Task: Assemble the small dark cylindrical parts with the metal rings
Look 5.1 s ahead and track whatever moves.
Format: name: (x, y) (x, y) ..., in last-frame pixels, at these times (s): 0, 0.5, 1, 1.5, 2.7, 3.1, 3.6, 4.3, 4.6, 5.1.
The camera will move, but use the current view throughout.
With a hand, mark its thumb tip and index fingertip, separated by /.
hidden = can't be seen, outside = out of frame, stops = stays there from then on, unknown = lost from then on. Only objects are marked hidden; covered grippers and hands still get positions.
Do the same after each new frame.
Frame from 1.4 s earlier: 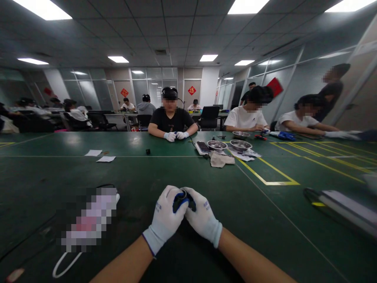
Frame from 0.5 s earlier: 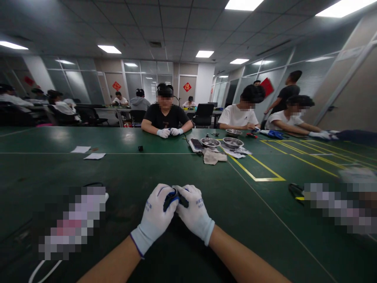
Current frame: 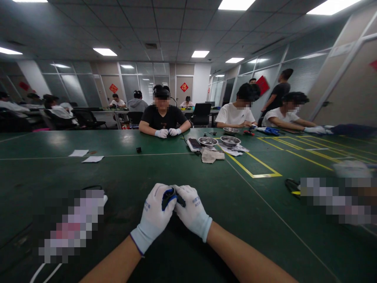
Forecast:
right hand: (174, 202)/(168, 190) (172, 202)/(169, 189) (172, 201)/(168, 199) (171, 202)/(168, 193) (174, 201)/(174, 200) (173, 202)/(170, 203) (172, 205)/(171, 203) (174, 202)/(171, 200) stops

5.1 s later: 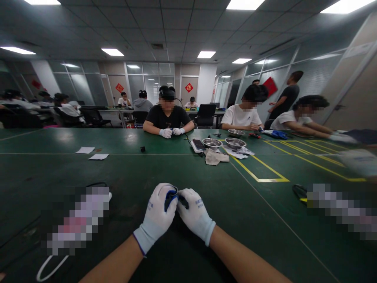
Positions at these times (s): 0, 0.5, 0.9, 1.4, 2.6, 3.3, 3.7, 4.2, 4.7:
dark cylindrical part with metal ring: (174, 197) (174, 195) (173, 193) (166, 183) hidden hidden hidden (171, 170) (175, 153)
dark cylindrical part with metal ring: hidden hidden hidden hidden (218, 187) (213, 192) (213, 192) (213, 193) (212, 196)
left hand: (174, 197)/(176, 191) (173, 195)/(175, 190) (173, 195)/(173, 185) (163, 186)/(166, 175) (169, 181)/(173, 173) (172, 183)/(174, 174) (171, 182)/(170, 176) (174, 180)/(172, 173) (181, 163)/(177, 158)
right hand: (177, 201)/(173, 199) (176, 202)/(173, 199) (176, 201)/(176, 198) (201, 187)/(207, 183) (217, 177)/(217, 176) (212, 182)/(211, 183) (211, 182)/(210, 183) (209, 183)/(207, 184) (208, 184)/(206, 186)

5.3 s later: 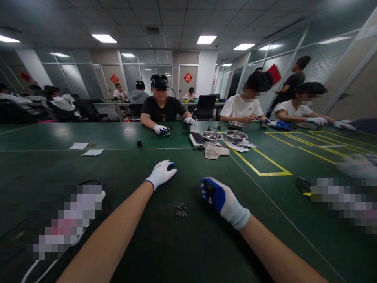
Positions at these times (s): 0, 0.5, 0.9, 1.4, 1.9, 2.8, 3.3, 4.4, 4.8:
dark cylindrical part with metal ring: (209, 191) (211, 190) (211, 190) (210, 191) (204, 201) (201, 218) (197, 216) (194, 210) (197, 201)
left hand: (175, 170)/(172, 164) (172, 194)/(177, 187) (173, 204)/(179, 200) (174, 205)/(176, 199) (185, 207)/(190, 201) (199, 223)/(198, 227) (197, 222)/(194, 221) (191, 213)/(191, 214) (196, 216)/(201, 204)
right hand: (203, 179)/(203, 181) (204, 181)/(208, 183) (203, 185)/(209, 188) (198, 190)/(205, 195) (191, 204)/(198, 204) (185, 223)/(194, 225) (188, 215)/(192, 218) (186, 209)/(189, 211) (191, 202)/(194, 199)

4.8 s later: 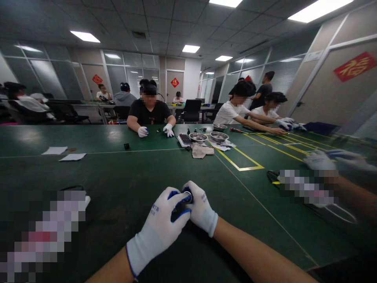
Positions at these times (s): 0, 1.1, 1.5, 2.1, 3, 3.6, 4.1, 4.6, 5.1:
left hand: (186, 209)/(190, 198) (165, 203)/(171, 199) (167, 201)/(170, 196) (179, 201)/(180, 197) (181, 202)/(178, 203) (170, 195)/(178, 188) (168, 201)/(176, 200) (166, 201)/(168, 197) (171, 196)/(177, 191)
right hand: (181, 198)/(183, 196) (183, 193)/(186, 192) (182, 200)/(184, 197) (178, 203)/(182, 200) (180, 205)/(178, 198) (182, 192)/(183, 189) stops

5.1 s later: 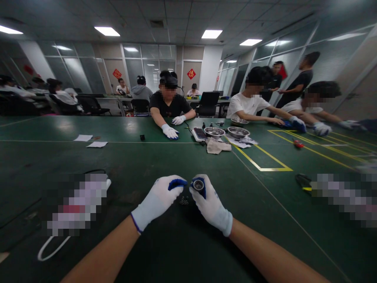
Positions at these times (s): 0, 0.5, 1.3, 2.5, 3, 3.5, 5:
dark cylindrical part with metal ring: (198, 186) (197, 190) (194, 193) (193, 188) (191, 189) (191, 188) (199, 185)
left hand: (183, 188)/(189, 184) (188, 189)/(192, 183) (191, 192)/(189, 194) (192, 194)/(195, 182) (193, 196)/(195, 183) (193, 195)/(195, 182) (196, 200)/(197, 177)
right hand: (191, 187)/(193, 184) (192, 192)/(191, 186) (189, 199)/(190, 184) (191, 192)/(197, 168) (188, 192)/(198, 168) (187, 196)/(197, 167) (196, 187)/(198, 170)

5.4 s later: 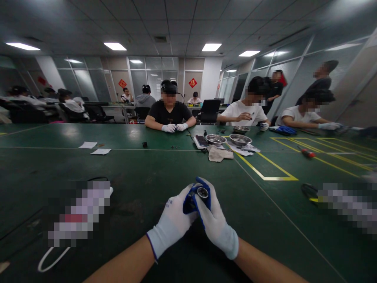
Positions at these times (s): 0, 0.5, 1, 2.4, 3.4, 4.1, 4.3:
left hand: (199, 210)/(199, 186) (194, 207)/(195, 184) (189, 202)/(191, 186) (189, 203)/(192, 188) (188, 205)/(191, 188) (189, 202)/(191, 190) (190, 201)/(192, 191)

